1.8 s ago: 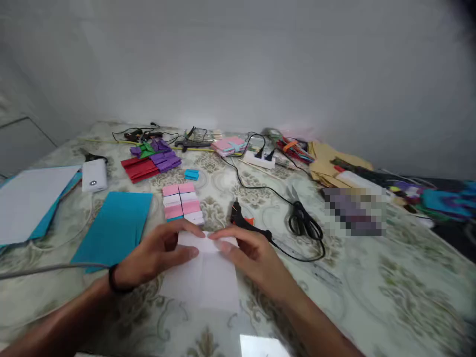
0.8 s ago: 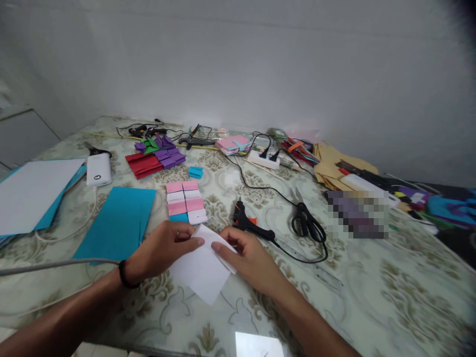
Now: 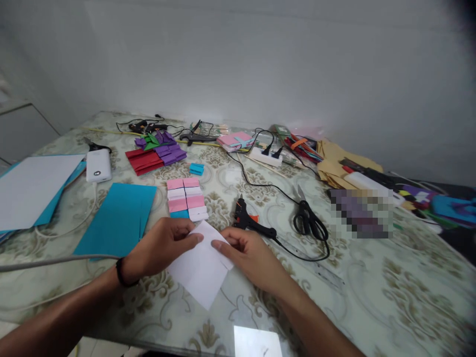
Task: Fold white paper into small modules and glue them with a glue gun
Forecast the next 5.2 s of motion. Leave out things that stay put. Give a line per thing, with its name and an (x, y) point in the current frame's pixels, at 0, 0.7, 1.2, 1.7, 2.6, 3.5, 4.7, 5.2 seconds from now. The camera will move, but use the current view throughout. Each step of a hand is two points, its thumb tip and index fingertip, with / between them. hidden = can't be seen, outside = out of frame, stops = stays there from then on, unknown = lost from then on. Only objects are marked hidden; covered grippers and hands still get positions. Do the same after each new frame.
white paper sheet with fold creases: (202, 264) (199, 263) (200, 269) (203, 281) (205, 289) (201, 267) (201, 279) (198, 286)
left hand: (206, 237)/(191, 249) (205, 237)/(198, 246) (208, 244)/(193, 254) (210, 254)/(195, 263) (211, 263)/(201, 270) (205, 239)/(200, 255) (206, 244)/(203, 252) (205, 248)/(205, 258)
right hand: (209, 241)/(217, 254) (216, 239)/(221, 252) (215, 240)/(214, 250) (211, 243)/(211, 253) (209, 244)/(211, 252) (220, 237)/(219, 240) (216, 241)/(218, 245) (218, 255)/(219, 256)

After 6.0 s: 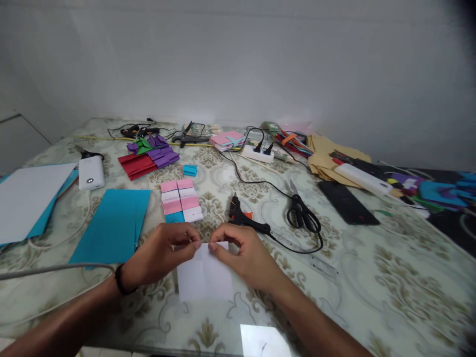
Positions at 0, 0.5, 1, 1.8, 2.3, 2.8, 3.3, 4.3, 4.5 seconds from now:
white paper sheet with fold creases: (205, 272) (211, 261) (195, 252) (203, 245) (203, 258) (203, 246) (201, 237) (199, 257) (199, 258)
left hand: (198, 243)/(198, 251) (201, 244)/(200, 237) (192, 231)/(192, 218) (198, 244)/(200, 246) (195, 240)/(200, 241) (203, 249)/(200, 251) (201, 241)/(186, 237) (202, 244)/(198, 252) (203, 243)/(198, 251)
right hand: (211, 243)/(212, 249) (216, 233)/(218, 238) (214, 251)/(193, 246) (204, 256)/(210, 258) (209, 295)/(198, 280) (199, 254)/(205, 254) (203, 238)/(208, 228) (207, 235)/(218, 254) (207, 235)/(218, 255)

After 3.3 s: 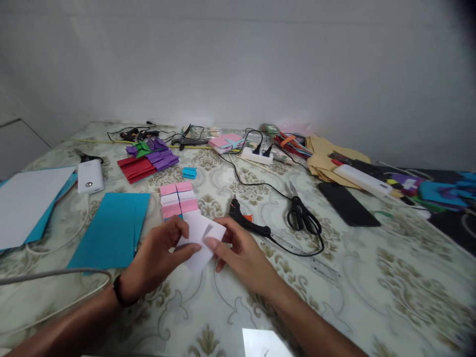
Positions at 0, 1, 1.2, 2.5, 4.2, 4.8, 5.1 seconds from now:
white paper sheet with fold creases: (200, 241) (198, 261) (198, 262) (196, 261) (193, 245) (190, 240) (188, 238)
left hand: (200, 245)/(185, 240) (202, 247)/(197, 256) (202, 247)/(198, 255) (202, 244)/(201, 253) (199, 238)/(194, 247) (197, 235)/(194, 243) (196, 233)/(194, 240)
right hand: (202, 242)/(208, 231) (206, 239)/(217, 258) (206, 238)/(217, 259) (202, 242)/(219, 265) (196, 252)/(215, 274) (199, 250)/(217, 273) (200, 248)/(217, 270)

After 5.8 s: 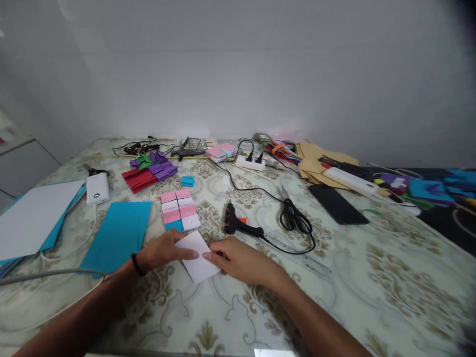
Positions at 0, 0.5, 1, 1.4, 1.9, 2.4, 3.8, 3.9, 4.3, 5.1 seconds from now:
white paper sheet with fold creases: (197, 256) (200, 250) (198, 263) (200, 269) (194, 263) (197, 261) (193, 262) (193, 261) (192, 256) (194, 261)
left hand: (201, 256)/(197, 257) (202, 247)/(197, 251) (203, 258)/(192, 265) (202, 254)/(194, 271) (195, 239)/(182, 258) (197, 246)/(198, 255) (193, 243)/(189, 257) (192, 241)/(185, 255) (193, 238)/(192, 237) (198, 248)/(197, 257)
right hand: (204, 256)/(222, 267) (227, 226)/(225, 233) (198, 248)/(202, 256) (202, 253)/(204, 257) (215, 252)/(217, 253) (205, 249)/(206, 254) (214, 251)/(216, 253) (216, 248)/(219, 249) (206, 248)/(211, 255) (200, 251)/(214, 265)

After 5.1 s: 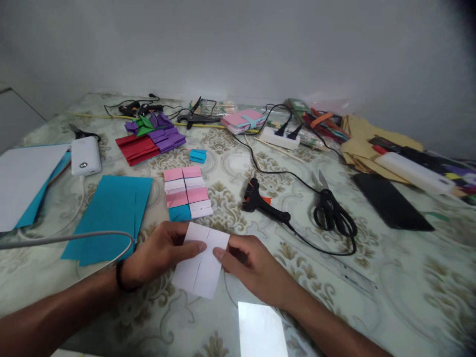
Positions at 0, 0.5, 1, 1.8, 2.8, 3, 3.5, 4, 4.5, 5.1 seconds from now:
white paper sheet with fold creases: (201, 260) (212, 262) (214, 243) (211, 238) (210, 243) (210, 244) (208, 272) (210, 295) (204, 297) (204, 300)
left hand: (208, 246)/(204, 253) (209, 239)/(207, 260) (213, 246)/(208, 231) (199, 220)/(201, 218) (201, 227)/(201, 218) (201, 229)/(198, 222) (207, 245)/(204, 224) (211, 259)/(213, 237) (211, 261)/(221, 249) (210, 260)/(221, 248)
right hand: (210, 250)/(227, 267) (220, 233)/(229, 239) (222, 239)/(219, 224) (227, 227)/(229, 223) (226, 230)/(222, 223) (225, 231)/(222, 225) (206, 262)/(222, 268) (204, 257)/(221, 267) (205, 254)/(230, 269) (210, 250)/(230, 268)

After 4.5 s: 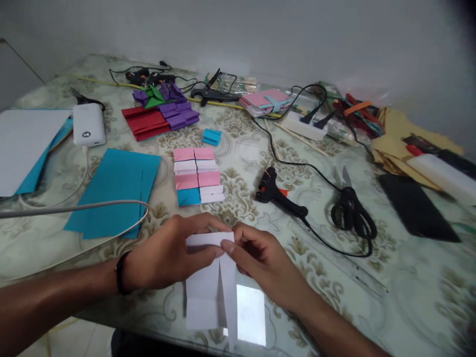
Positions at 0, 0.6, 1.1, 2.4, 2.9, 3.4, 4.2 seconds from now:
white paper sheet with fold creases: (212, 283) (212, 285) (210, 287) (208, 266) (208, 263) (205, 254) (209, 240)
left hand: (220, 247)/(232, 236) (219, 246)/(232, 235) (218, 246)/(231, 238) (226, 250)/(222, 247) (225, 244)/(221, 248) (223, 247)/(219, 244) (221, 246)/(218, 251)
right hand: (217, 240)/(240, 257) (223, 236)/(240, 256) (226, 232)/(242, 261) (226, 232)/(246, 256) (224, 236)/(245, 260) stops

